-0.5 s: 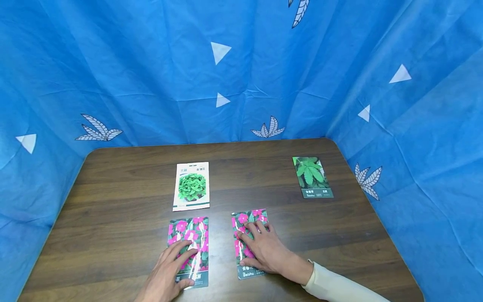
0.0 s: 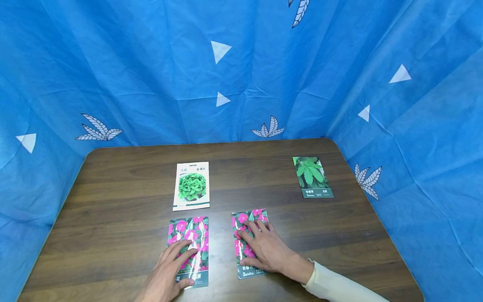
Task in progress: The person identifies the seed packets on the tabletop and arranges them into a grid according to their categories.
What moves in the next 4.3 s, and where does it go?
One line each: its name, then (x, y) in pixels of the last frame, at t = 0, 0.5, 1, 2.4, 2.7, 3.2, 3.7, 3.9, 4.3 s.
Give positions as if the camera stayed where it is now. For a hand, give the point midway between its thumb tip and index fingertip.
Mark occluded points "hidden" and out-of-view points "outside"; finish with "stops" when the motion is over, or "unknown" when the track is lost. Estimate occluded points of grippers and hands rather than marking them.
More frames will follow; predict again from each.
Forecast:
right hand: (236, 250) (235, 249) (236, 246) (286, 182) (295, 177) (308, 178) (308, 179) (308, 179) (304, 180)

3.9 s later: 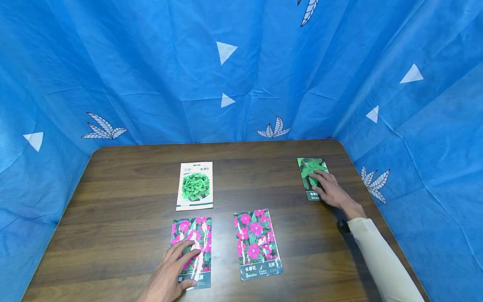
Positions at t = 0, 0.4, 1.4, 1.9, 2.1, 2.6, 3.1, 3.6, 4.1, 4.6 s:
dark green leaf seed packet: (317, 179) (312, 179) (295, 181) (286, 182) (283, 181) (275, 180) (266, 179) (259, 179) (254, 181) (250, 181)
right hand: (313, 181) (309, 182) (290, 185) (281, 185) (278, 185) (268, 184) (260, 183) (252, 183) (246, 184) (243, 185)

